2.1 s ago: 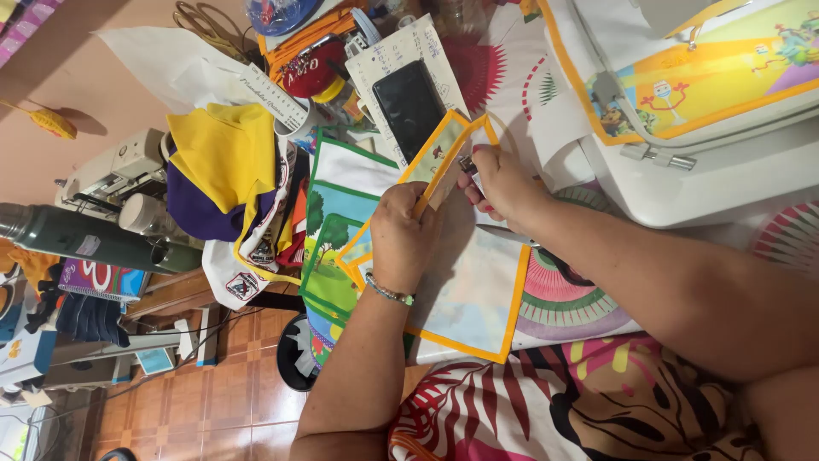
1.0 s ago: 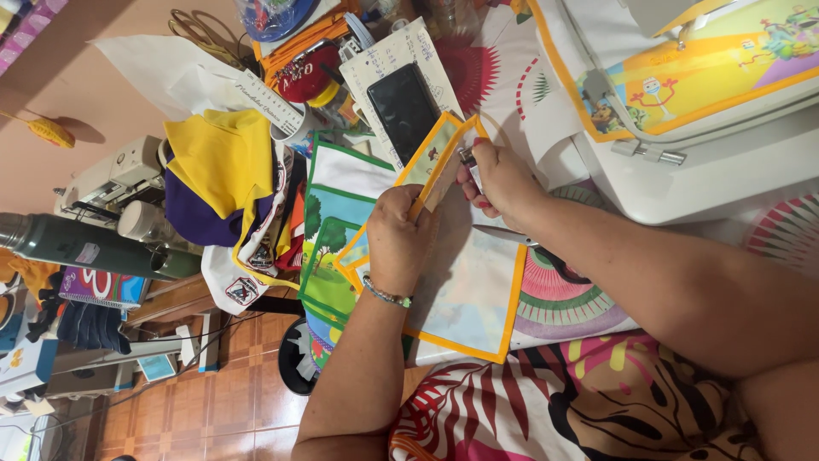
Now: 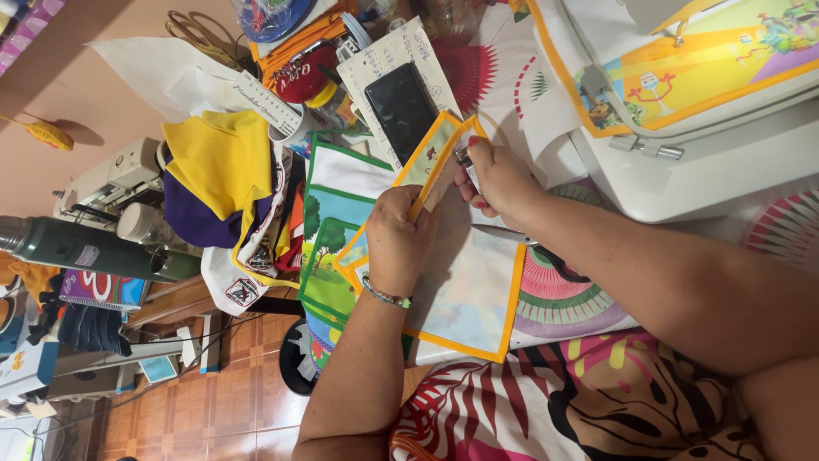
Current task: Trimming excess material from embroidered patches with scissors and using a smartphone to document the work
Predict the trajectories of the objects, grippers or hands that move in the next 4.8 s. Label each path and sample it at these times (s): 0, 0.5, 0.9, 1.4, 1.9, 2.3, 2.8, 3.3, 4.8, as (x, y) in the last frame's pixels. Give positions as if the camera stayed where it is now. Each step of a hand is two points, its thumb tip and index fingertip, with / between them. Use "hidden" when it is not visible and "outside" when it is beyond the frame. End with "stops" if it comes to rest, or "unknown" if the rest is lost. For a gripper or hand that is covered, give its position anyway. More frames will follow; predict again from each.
cartoon-print cloth with yellow trim: (420, 177) (419, 177) (421, 172) (416, 192) (385, 209) (381, 214) (374, 225) (369, 229) (377, 214)
purple lighter: (471, 172) (469, 173) (490, 133) (500, 146) (499, 155) (496, 159) (458, 185) (471, 178) (473, 201)
left hand: (422, 207)/(419, 193) (423, 208)/(417, 195) (411, 207)/(418, 188) (420, 200)/(397, 174) (438, 191)/(446, 186) (442, 189)/(445, 180) (424, 190)/(428, 181) (414, 189)/(423, 183) (437, 198)/(440, 188)
right hand: (471, 144)/(459, 181) (470, 141)/(458, 183) (473, 127)/(491, 138) (466, 144)/(485, 149) (462, 155)/(485, 169) (460, 162)/(481, 173) (458, 171)/(457, 186) (466, 150)/(468, 167) (460, 171)/(467, 197)

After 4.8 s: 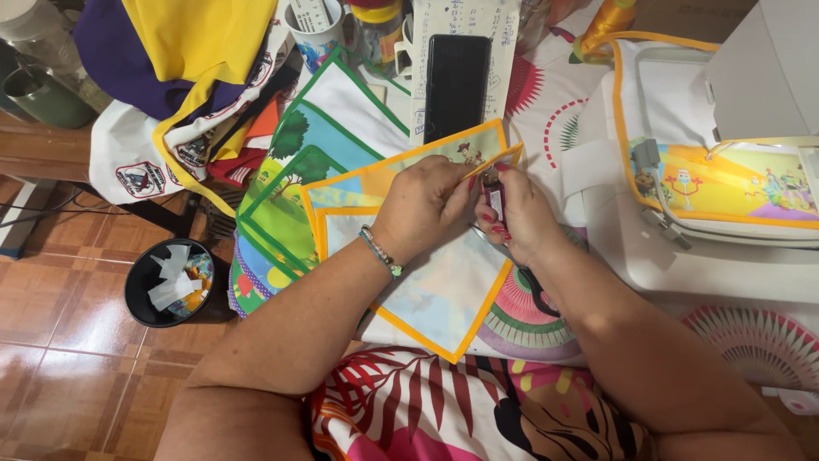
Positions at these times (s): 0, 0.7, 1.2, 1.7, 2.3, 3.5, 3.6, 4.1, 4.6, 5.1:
cartoon-print cloth with yellow trim: (399, 169) (423, 176) (414, 187) (443, 194) (442, 188) (433, 159) (449, 152) (418, 174) (400, 165) (417, 175)
purple lighter: (494, 201) (543, 165) (537, 175) (575, 161) (573, 162) (566, 170) (563, 170) (553, 179) (510, 193) (510, 193)
black-handled scissors: (527, 275) (527, 275) (527, 275) (527, 275) (527, 275) (527, 275) (527, 275) (527, 275) (515, 261) (548, 328)
left hand: (472, 183)/(476, 175) (464, 174)/(472, 179) (469, 187)/(463, 194) (457, 192)/(454, 193) (450, 186)/(453, 178) (409, 142)/(407, 124) (464, 169)/(446, 161) (467, 151)/(495, 199) (424, 158)/(448, 167) (469, 196)/(472, 180)
right hand: (497, 167)/(489, 195) (507, 156)/(538, 150) (500, 160)/(512, 165) (548, 140)/(546, 156) (548, 143)/(545, 158) (525, 165)/(539, 145) (524, 166)/(538, 141) (514, 179)/(520, 155) (525, 269)/(522, 255) (573, 360)/(569, 321)

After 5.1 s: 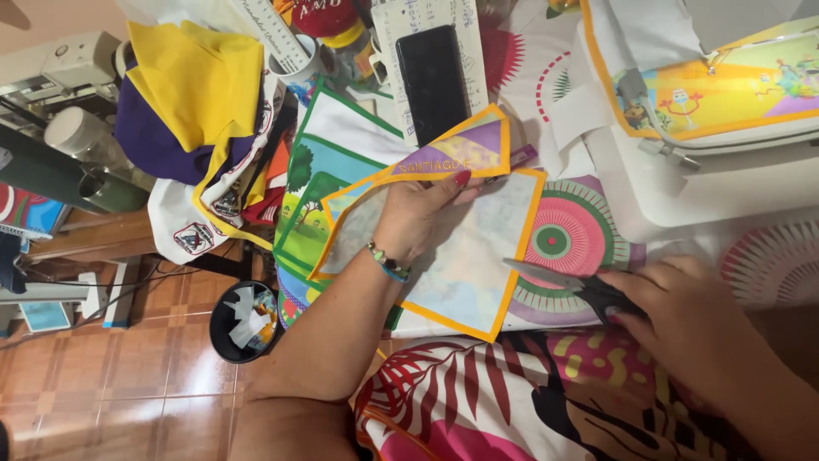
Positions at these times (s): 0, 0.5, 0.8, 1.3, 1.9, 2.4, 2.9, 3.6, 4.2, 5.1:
cartoon-print cloth with yellow trim: (412, 169) (414, 173) (401, 173) (401, 177) (408, 180) (409, 179) (408, 179) (398, 181) (379, 172) (393, 165)
purple lighter: (518, 159) (518, 159) (518, 159) (518, 159) (518, 159) (518, 159) (518, 159) (518, 159) (503, 167) (487, 191)
black-handled scissors: (582, 287) (575, 247) (543, 212) (537, 206) (530, 202) (523, 195) (521, 195) (542, 196) (515, 245) (515, 245)
left hand: (464, 176)/(468, 160) (456, 166)/(472, 147) (433, 161)/(448, 152) (440, 163)/(457, 149) (455, 158)/(480, 167) (459, 169)/(474, 154) (455, 169)/(469, 153) (452, 149)/(463, 132) (400, 148)/(415, 136) (420, 156)/(436, 145)
right hand: (614, 313)/(601, 274) (597, 281)/(597, 244) (559, 252)/(569, 208) (551, 240)/(563, 202) (538, 226)/(554, 194) (531, 226)/(546, 186) (531, 229)/(544, 188) (544, 236)/(557, 196) (514, 176)/(504, 161) (487, 194)/(479, 180)

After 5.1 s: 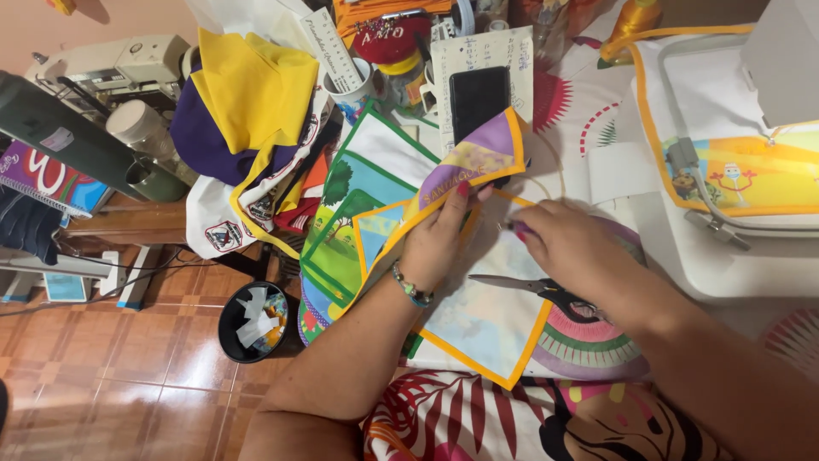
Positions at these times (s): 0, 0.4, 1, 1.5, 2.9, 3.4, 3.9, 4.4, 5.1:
purple lighter: (522, 230) (551, 247) stops
black-handled scissors: (543, 288) (551, 291) (580, 342) (539, 262) stops
left hand: (461, 189)/(477, 180) (461, 185)/(483, 177) (468, 189)/(483, 182) (470, 192)/(488, 184) (485, 190)/(500, 174) (481, 194)/(492, 174) (480, 196)/(494, 179) (480, 193)/(489, 174) (487, 193)/(500, 180)
right hand: (521, 233)/(514, 218) (603, 314)/(581, 283) (595, 364)/(558, 317) (547, 301)/(535, 272) (542, 298)/(543, 262) (538, 294)/(539, 261) (539, 297)/(538, 259) (540, 306)/(538, 267) (542, 299)/(537, 264)

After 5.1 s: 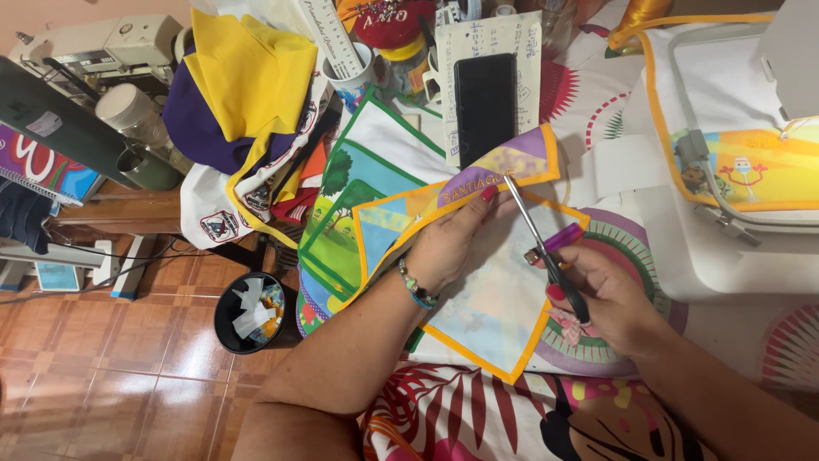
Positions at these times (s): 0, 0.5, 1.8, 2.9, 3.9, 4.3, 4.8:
cartoon-print cloth with yellow trim: (440, 197) (440, 198) (434, 197) (416, 194) (423, 201) stops
purple lighter: (557, 241) (557, 241) (557, 241) (493, 173) (506, 191) (504, 193) (508, 187)
black-handled scissors: (546, 254) (547, 254) (548, 292) (535, 298) stops
left hand: (493, 185)/(505, 172) (493, 188)/(505, 171) (477, 182)/(500, 183) (465, 205)/(458, 180) (467, 219)/(452, 209) (431, 258)/(427, 254) (426, 259)/(434, 265)
right hand: (545, 294)/(541, 258) (546, 294)/(547, 257) (572, 322)/(569, 282) (510, 202)/(502, 169) (499, 159)/(491, 172) (505, 165)/(489, 169) (511, 166)/(500, 176)

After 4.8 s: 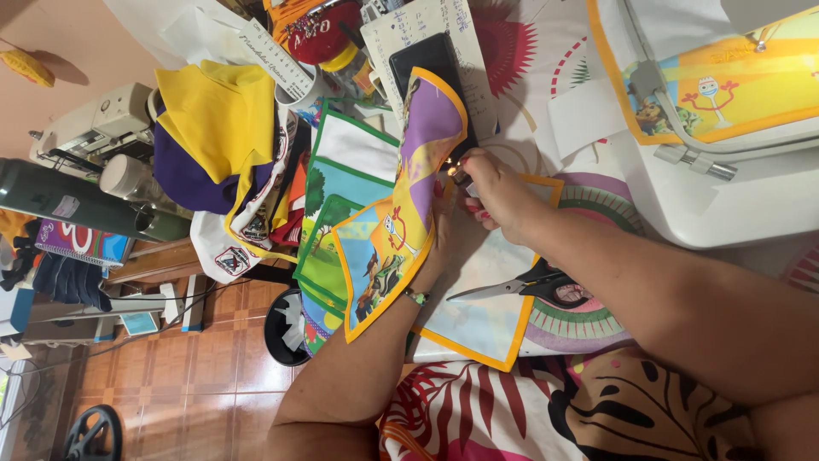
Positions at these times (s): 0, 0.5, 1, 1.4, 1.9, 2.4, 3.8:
cartoon-print cloth with yellow trim: (403, 207) (405, 208) (406, 210) (406, 210) (407, 211) (400, 208) (389, 158)
purple lighter: (466, 182) (464, 189) (469, 187) (473, 185) (475, 185) (477, 180) (492, 156)
left hand: (416, 263)/(429, 265) (428, 182)/(453, 194) (437, 179)/(462, 196) (438, 182)/(466, 193) (433, 194)/(451, 194) (431, 183)/(430, 169) (389, 175)/(412, 149)
right hand: (462, 161)/(456, 172) (455, 162)/(448, 174) (461, 157)/(452, 170) (466, 156)/(457, 169) (470, 157)/(462, 172) (478, 145)/(465, 165) (448, 158)/(455, 159)

